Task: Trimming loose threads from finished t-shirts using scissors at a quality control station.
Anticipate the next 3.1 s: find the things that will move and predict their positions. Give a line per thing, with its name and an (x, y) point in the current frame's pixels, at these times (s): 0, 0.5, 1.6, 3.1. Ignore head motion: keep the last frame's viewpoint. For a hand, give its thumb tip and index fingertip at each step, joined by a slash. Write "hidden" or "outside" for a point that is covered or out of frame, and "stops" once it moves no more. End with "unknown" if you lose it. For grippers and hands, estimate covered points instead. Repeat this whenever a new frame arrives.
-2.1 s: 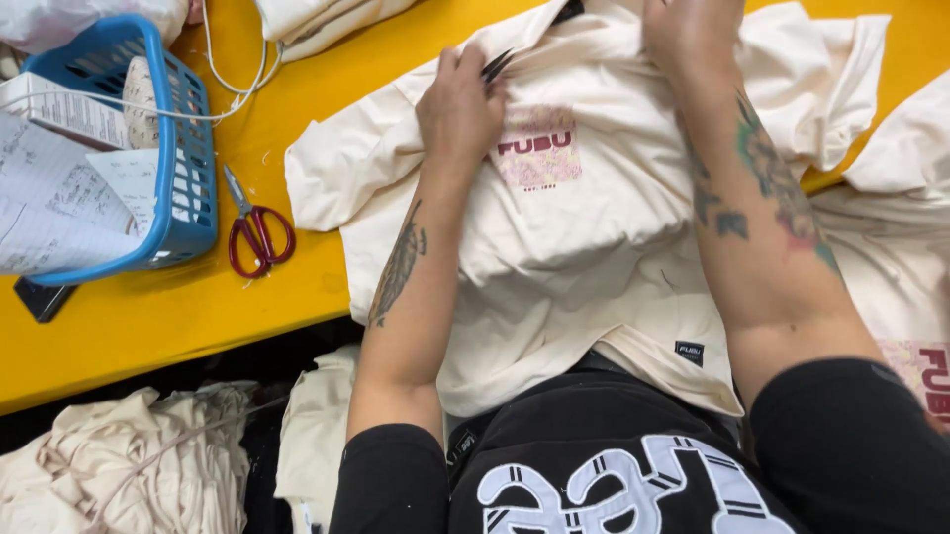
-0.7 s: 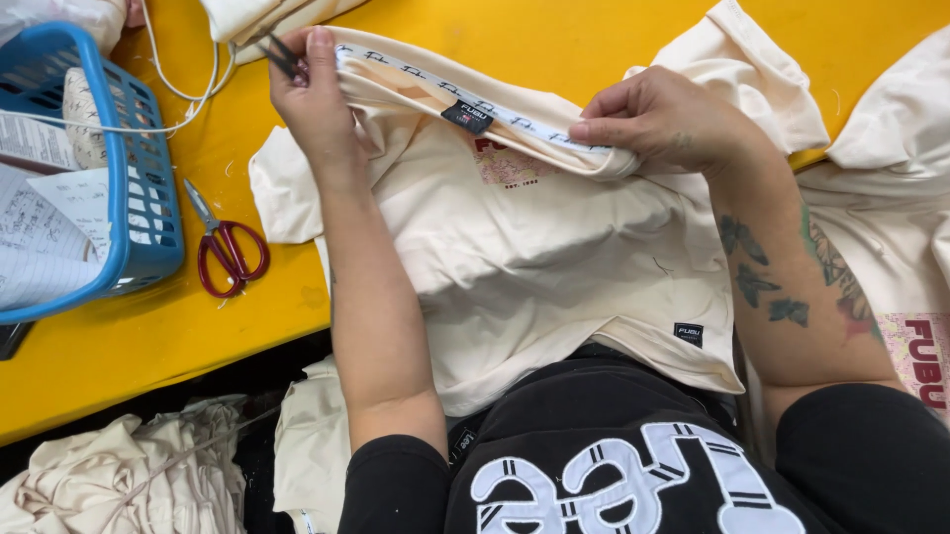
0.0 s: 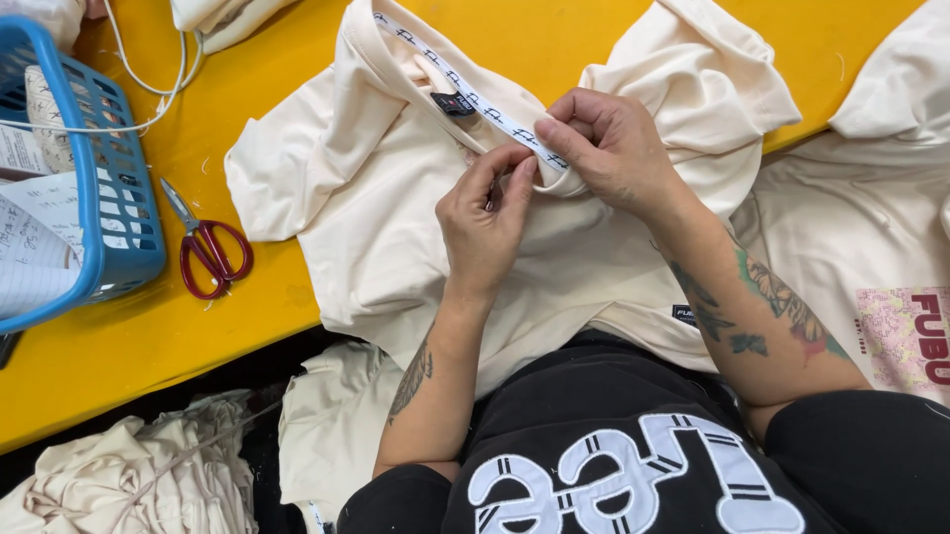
cream FUBU t-shirt: (534, 237) (543, 249) (550, 246) (557, 243)
pink thread snips: (494, 193) (527, 196) (503, 200) (545, 147)
left hand: (530, 165)/(529, 156) (530, 169)/(529, 166) (527, 179)/(521, 175) (543, 155)/(536, 128)
right hand: (538, 126)/(554, 146) (535, 132)/(555, 152) (542, 122)/(552, 141) (543, 107)/(545, 136)

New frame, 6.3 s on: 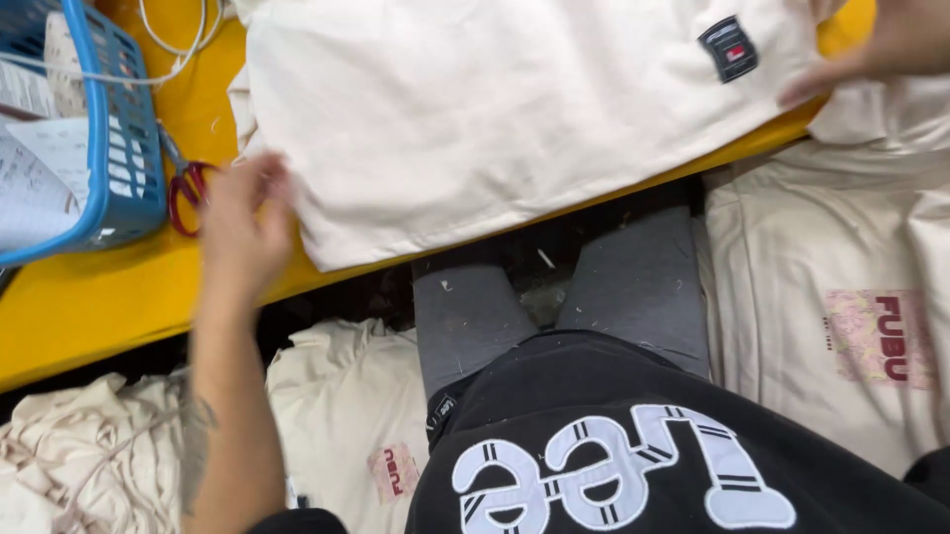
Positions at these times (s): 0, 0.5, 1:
left hand: (281, 186)/(280, 165) (320, 207)/(317, 205) (329, 215)/(303, 208)

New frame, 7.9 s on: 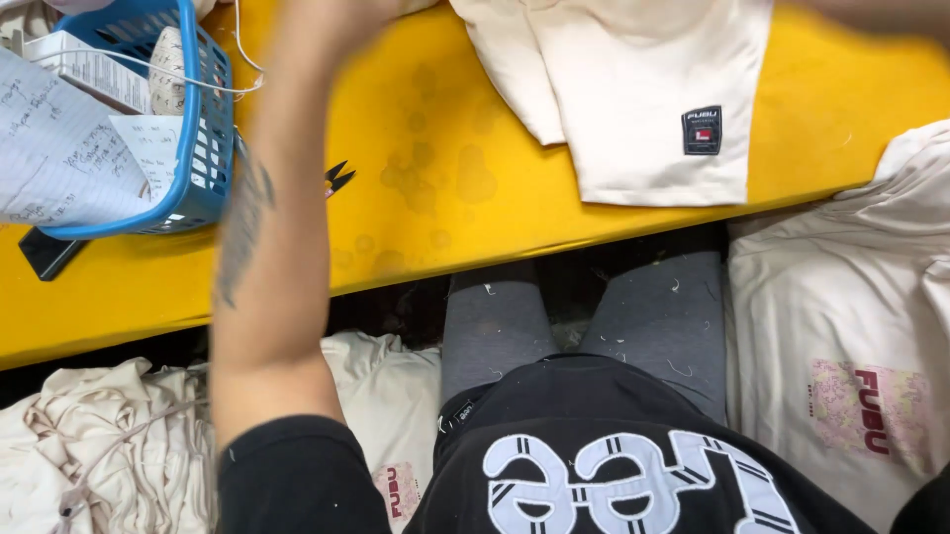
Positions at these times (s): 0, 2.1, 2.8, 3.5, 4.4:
cream FUBU t-shirt: (638, 82) (540, 60) (548, 69) (528, 89) (482, 147)
left hand: (402, 46)/(391, 5) (303, 141)/(296, 122) (304, 139)/(310, 121) (505, 146)/(495, 95) (306, 203)/(285, 179)
right hand: (783, 109)/(777, 16) (843, 21)/(847, 17) (843, 23)/(838, 7) (705, 102)/(680, 77) (555, 131)/(551, 104)

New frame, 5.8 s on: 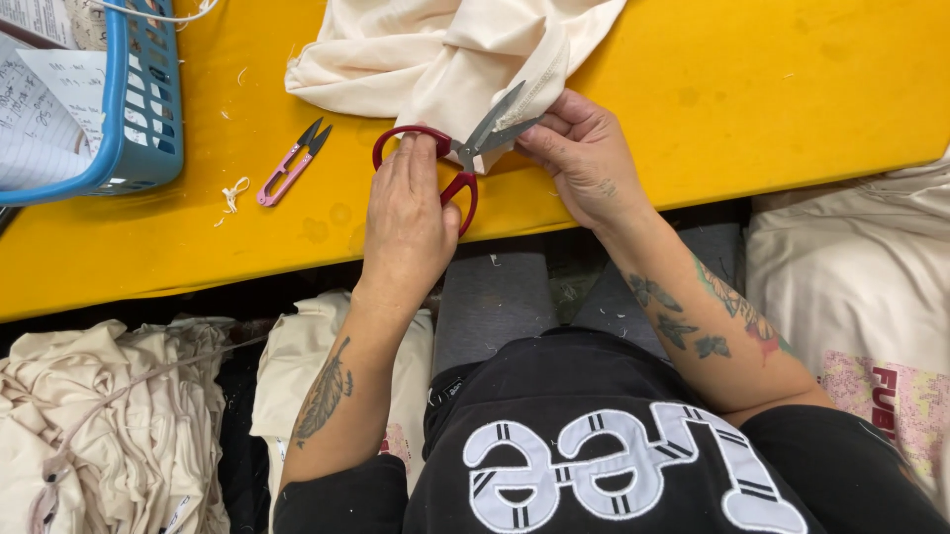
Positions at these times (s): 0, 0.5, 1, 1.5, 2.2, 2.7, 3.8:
red-handled scissors: (460, 154) (468, 158) (447, 164) (452, 155) (453, 150) (339, 135) (464, 162)
left hand: (438, 208)/(430, 138) (443, 211)/(440, 149) (428, 222)/(417, 142) (414, 191)/(419, 132) (414, 189)/(412, 126) (349, 190)/(308, 140) (435, 214)/(434, 158)
right hand: (520, 134)/(516, 97) (523, 130)/(518, 95) (538, 109)/(532, 79) (539, 107)/(534, 73) (542, 108)/(536, 60) (568, 89)/(563, 65) (547, 109)/(556, 82)

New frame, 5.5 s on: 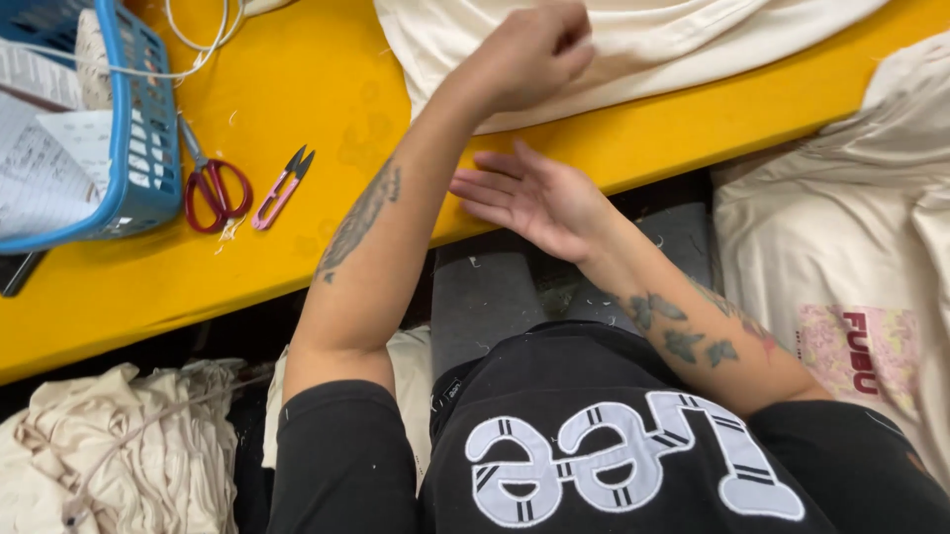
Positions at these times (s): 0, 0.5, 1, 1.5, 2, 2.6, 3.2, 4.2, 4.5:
cream FUBU t-shirt: (631, 44) (649, 32) (562, 88) (582, 73) (582, 82) (589, 80) (592, 81) (596, 75) (598, 75)
red-handled scissors: (208, 177) (208, 177) (208, 177) (208, 177) (211, 160) (377, 142) (467, 140) (468, 137) (481, 130)
right hand: (517, 140)/(476, 165) outside outside (583, 69)/(570, 65) (532, 115)/(541, 89) (526, 110)/(535, 86) (530, 113)/(532, 94) (550, 98)/(547, 83) (549, 101)/(545, 84)

